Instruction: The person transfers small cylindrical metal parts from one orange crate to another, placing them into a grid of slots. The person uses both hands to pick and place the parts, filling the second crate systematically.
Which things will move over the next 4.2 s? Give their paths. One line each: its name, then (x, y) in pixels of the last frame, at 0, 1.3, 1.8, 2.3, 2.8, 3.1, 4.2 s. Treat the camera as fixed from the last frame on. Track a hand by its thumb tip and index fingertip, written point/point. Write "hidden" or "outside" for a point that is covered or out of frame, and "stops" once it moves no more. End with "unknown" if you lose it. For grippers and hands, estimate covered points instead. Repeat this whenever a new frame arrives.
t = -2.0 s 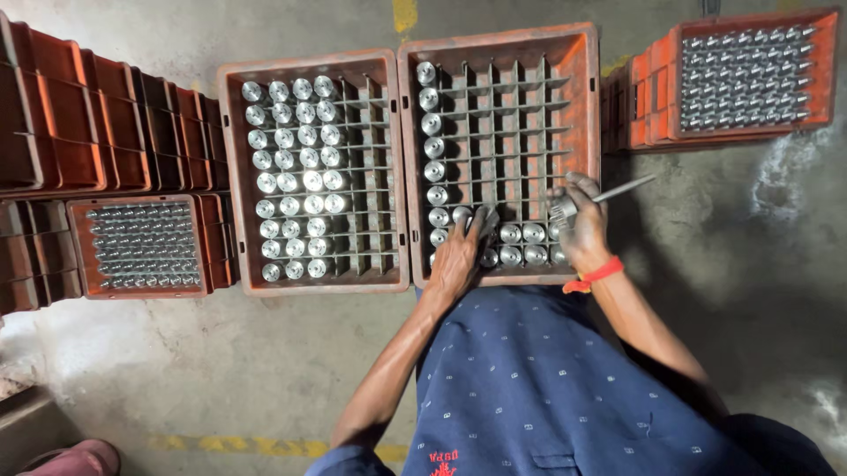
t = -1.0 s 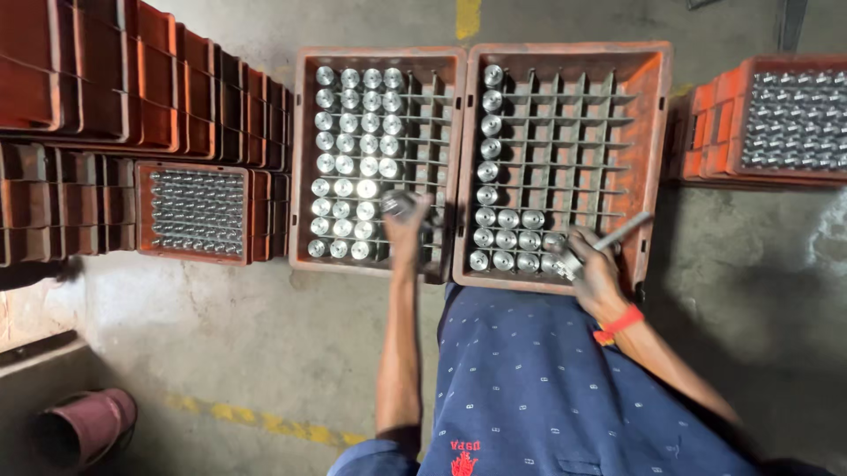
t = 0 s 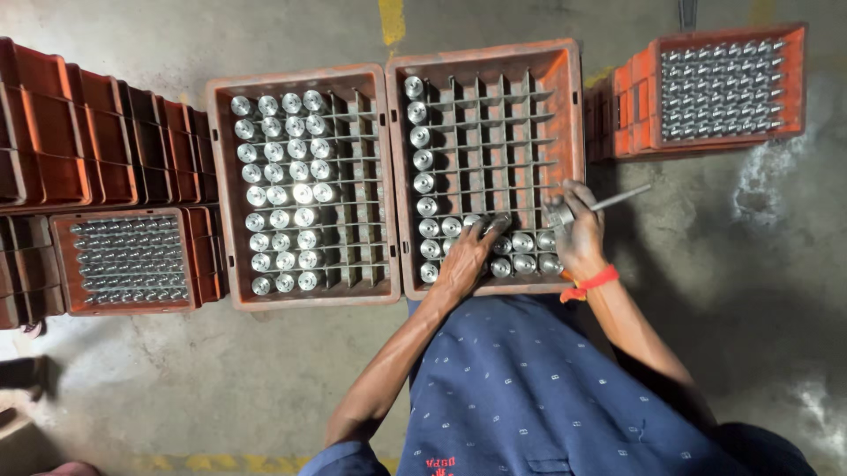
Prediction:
metal gauge tool with rod handle: (580, 210) (518, 223) (534, 226) (599, 229) (575, 231) (567, 249) (612, 210)
shiny metal cylinder: (323, 192) (462, 248) (494, 261) (523, 216) stops
shiny metal cylinder: (320, 169) (320, 169) (320, 169) (320, 169) (325, 163) (340, 206) (540, 220)
left hand: (479, 251)/(494, 217) (471, 259)/(459, 238) (504, 280)/(493, 255) (488, 231)/(491, 217) (344, 163)/(315, 149) (340, 202)/(329, 186) (530, 242)/(543, 210)
right hand: (567, 195)/(567, 186) (491, 212)/(489, 203) (512, 211)/(513, 203) (590, 211)/(589, 203) (564, 216)/(563, 208) (551, 231)/(548, 224) (606, 190)/(606, 183)

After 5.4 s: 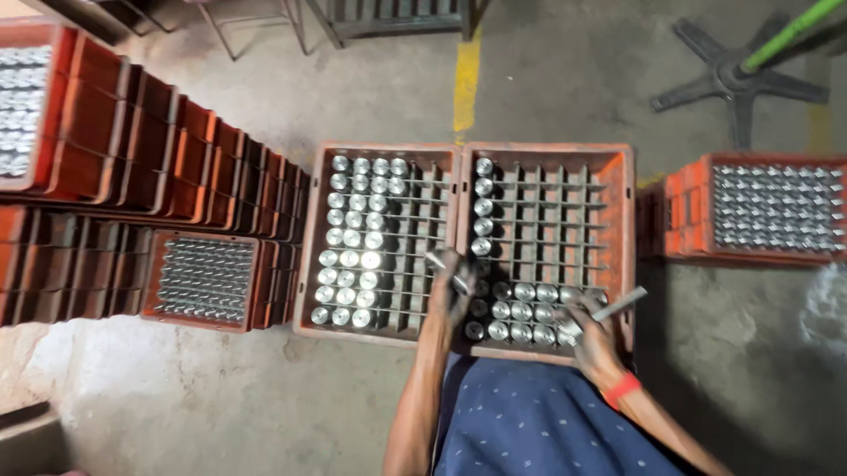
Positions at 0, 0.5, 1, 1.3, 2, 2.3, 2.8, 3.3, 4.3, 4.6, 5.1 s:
metal gauge tool with rod handle: (590, 319) (561, 313) (620, 292) (620, 317) (609, 339) (577, 319) (556, 308) (620, 290) (604, 338) (568, 299) (569, 304)
shiny metal cylinder: (450, 268) (533, 331) (507, 289) (501, 274) stops
shiny metal cylinder: (397, 186) (397, 186) (397, 186) (397, 186) (388, 194) (453, 263) (533, 325) (520, 278) stops
shiny metal cylinder: (398, 167) (398, 167) (398, 167) (398, 167) (398, 167) (398, 167) (398, 167) (398, 167) (393, 194) (496, 288) (539, 334)
left hand: (460, 254)/(463, 255) (545, 348)/(536, 332) (496, 308)/(498, 274) (481, 296)/(487, 276) (400, 201)/(378, 187) (474, 261)/(469, 269) (544, 340)/(530, 309) (502, 294)/(525, 272) (391, 206)/(372, 187) (515, 293)/(502, 274) (546, 358)/(540, 343)
right hand: (571, 306)/(568, 298) (535, 301)/(532, 295) (604, 275)/(607, 267) (609, 301)/(611, 293) (593, 322)/(590, 314) (562, 309)/(559, 297) (532, 295)/(531, 287) (609, 272)/(610, 264) (588, 321)/(585, 311) (550, 286)/(548, 277) (544, 299)/(541, 291)

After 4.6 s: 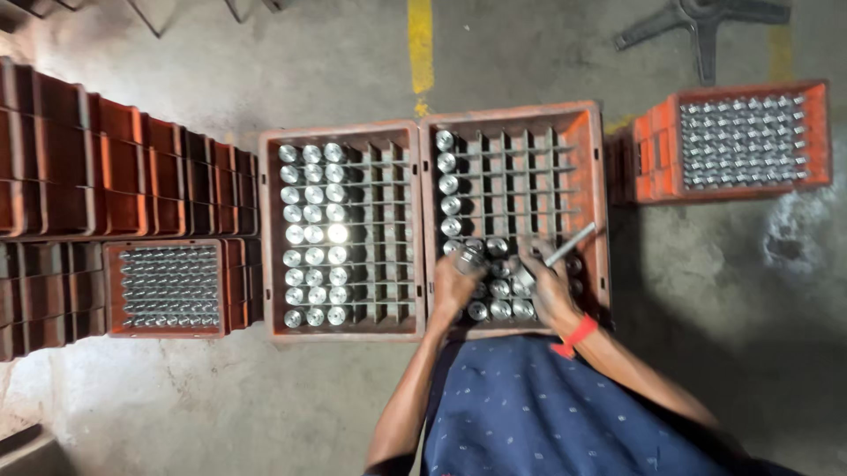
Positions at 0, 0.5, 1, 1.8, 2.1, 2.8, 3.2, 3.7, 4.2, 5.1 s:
metal gauge tool with rod handle: (543, 264) (545, 269) (571, 265) (599, 277) (585, 274) (538, 272) (547, 291) (619, 253) (614, 277) (544, 278)
shiny metal cylinder: (470, 262) (518, 303) (535, 291) (519, 244) stops
shiny metal cylinder: (337, 295) (337, 295) (337, 295) (334, 297) (333, 298) (509, 303) (521, 310) (537, 269) (542, 244) (542, 244)
shiny metal cylinder: (336, 315) (336, 315) (336, 315) (336, 315) (336, 315) (336, 315) (336, 315) (336, 315) (336, 315) (404, 276)
left hand: (490, 264)/(475, 246) (527, 324)/(520, 309) (546, 313)/(533, 290) (351, 297)/(331, 275) (349, 292)/(324, 288) (519, 317)/(509, 298) (527, 327)/(520, 309) (540, 288)/(528, 256) (447, 281)/(442, 266) (427, 278)/(421, 273)
right hand: (524, 254)/(521, 244) (519, 267)/(515, 259) (555, 252)/(554, 240) (588, 259)/(587, 250) (571, 260)/(569, 252) (518, 259)/(518, 252) (522, 277)/(519, 271) (607, 236)/(607, 227) (605, 259)/(606, 251) (526, 269)/(524, 260)

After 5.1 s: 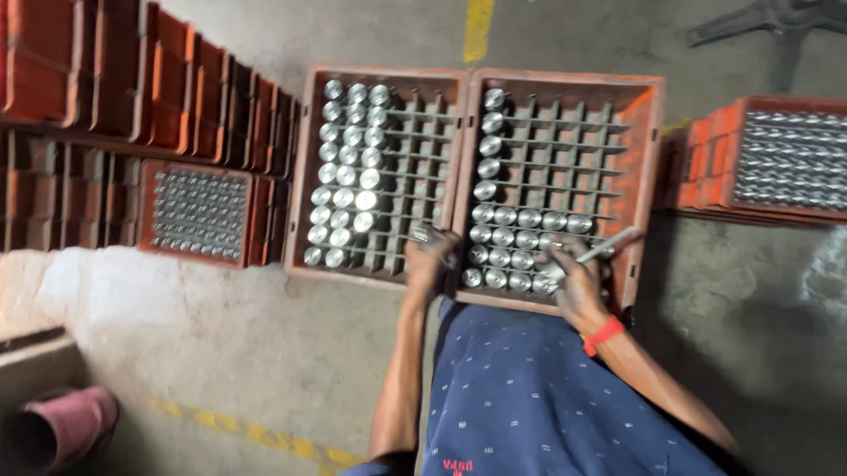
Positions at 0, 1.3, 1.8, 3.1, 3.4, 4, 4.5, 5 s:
metal gauge tool with rod handle: (572, 263) (658, 276) (621, 262) (626, 238) (610, 263) (600, 284) (571, 244) (623, 233)
shiny metal cylinder: (429, 237) (606, 227) stops
shiny metal cylinder: (363, 221) (363, 221) hidden (500, 208) (510, 194) stops
shiny metal cylinder: (365, 200) (365, 200) (365, 200) (365, 200) (365, 200) (360, 221) (530, 267) (527, 231)
left hand: (452, 243)/(446, 238) (501, 246)/(501, 234) (377, 229)/(357, 208) (484, 227)/(502, 186) (454, 226)/(458, 202) (368, 225)/(337, 206) (536, 281)/(526, 256) (534, 250)/(519, 221)
right hand: (555, 251)/(554, 242) (660, 259)/(661, 249) (611, 246)/(611, 239) (615, 220)/(619, 211) (598, 243)/(601, 237) (587, 269)/(586, 261) (553, 228)/(554, 221) (611, 214)/(613, 205)

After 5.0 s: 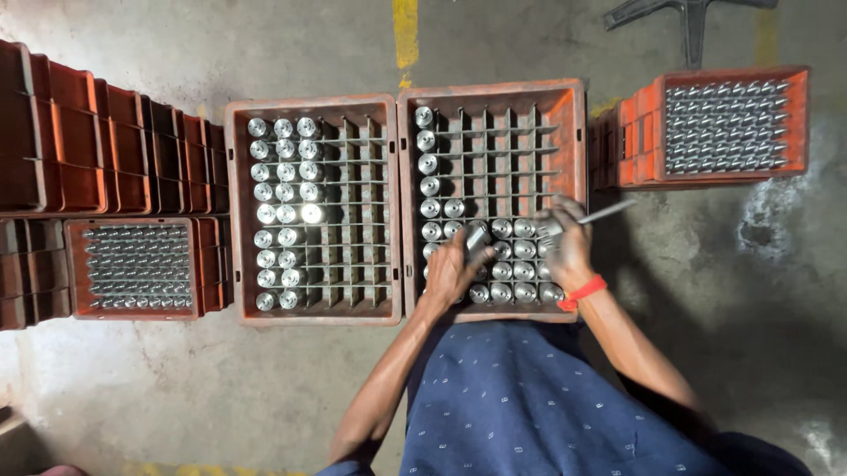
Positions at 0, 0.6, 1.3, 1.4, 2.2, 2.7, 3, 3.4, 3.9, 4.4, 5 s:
metal gauge tool with rod handle: (566, 225) (579, 257) (521, 257) (514, 249) (572, 234) (572, 256) (562, 254) (529, 255) (510, 257) (585, 235) (575, 255)
shiny metal cylinder: (476, 238) (476, 205) stops
shiny metal cylinder: (311, 213) (311, 213) (395, 236) (441, 256) (497, 214) (499, 204) stops
shiny metal cylinder: (310, 192) (310, 192) (310, 192) (310, 192) (310, 192) (310, 192) (314, 187) (390, 230) (488, 277) (519, 211) (524, 204)
left hand: (487, 254)/(469, 226) (340, 209)/(317, 195) (424, 231)/(416, 243) (461, 259)/(447, 246) (484, 235)/(486, 202) (351, 199)/(336, 184) (322, 193)/(296, 172) (416, 224)/(415, 227) (500, 293)/(488, 268) (502, 232)/(518, 201) (327, 168)/(294, 151)
right hand: (553, 208)/(554, 199) (568, 240)/(568, 233) (502, 250)/(499, 241) (494, 239)/(492, 231) (560, 217)/(562, 208) (560, 240)/(560, 232) (548, 239)/(547, 233) (512, 249)/(508, 242) (486, 244)/(483, 238) (575, 219)/(575, 211) (565, 238)/(564, 232)

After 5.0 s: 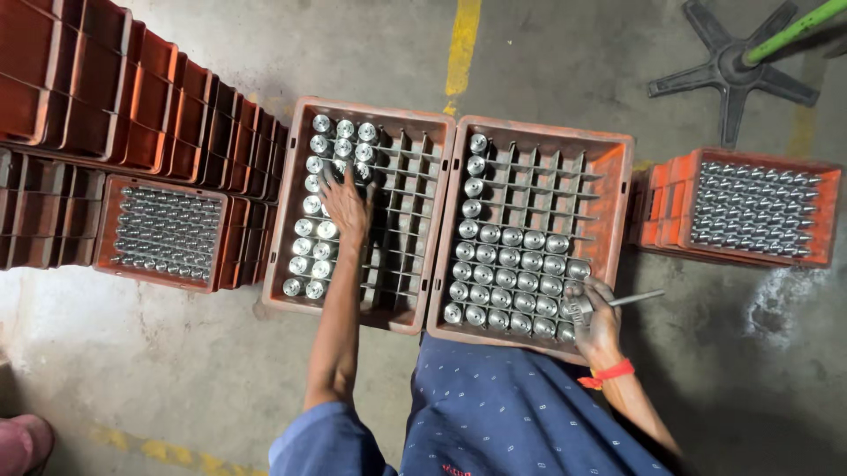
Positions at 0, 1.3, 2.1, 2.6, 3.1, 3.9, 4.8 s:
metal gauge tool with rod handle: (594, 304) (544, 288) (619, 310) (599, 322) (552, 282) (597, 277) (585, 317)
shiny metal cylinder: (361, 172) (513, 310) (580, 249) stops
shiny metal cylinder: (364, 152) (364, 152) (364, 152) (344, 162) (491, 284) (484, 220) (491, 218)
left hand: (373, 176)/(347, 154) (528, 335)/(518, 312) (417, 192)/(409, 175) (361, 160)/(338, 142) (502, 295)/(490, 267) (462, 235)/(489, 199) (369, 151)/(344, 130)
right hand: (587, 286)/(587, 279) (527, 276)/(523, 265) (613, 289)/(613, 282) (589, 304)/(589, 296) (535, 269)/(535, 258) (588, 259)/(590, 252) (576, 300)/(575, 293)

